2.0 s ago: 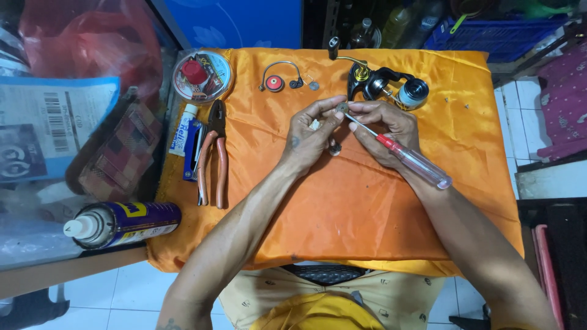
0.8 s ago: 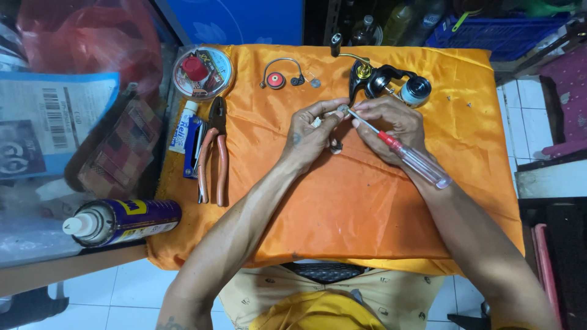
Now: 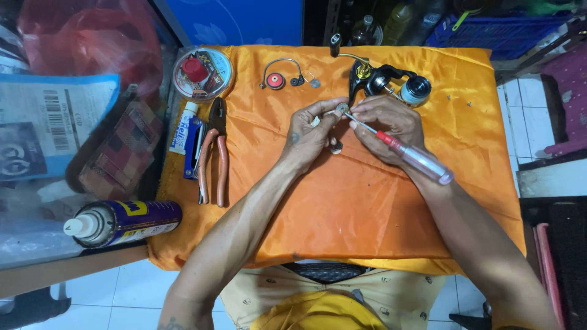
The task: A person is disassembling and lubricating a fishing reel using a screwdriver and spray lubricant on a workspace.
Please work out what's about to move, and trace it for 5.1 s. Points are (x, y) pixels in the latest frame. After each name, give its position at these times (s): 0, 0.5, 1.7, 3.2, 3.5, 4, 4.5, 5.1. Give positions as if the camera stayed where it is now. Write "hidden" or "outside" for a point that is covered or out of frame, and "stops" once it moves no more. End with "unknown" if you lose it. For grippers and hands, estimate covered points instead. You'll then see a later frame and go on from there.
screwdriver with clear and red handle: (401, 148) (397, 153) (396, 151) (395, 152) (390, 158) (392, 154) (396, 149) (392, 155)

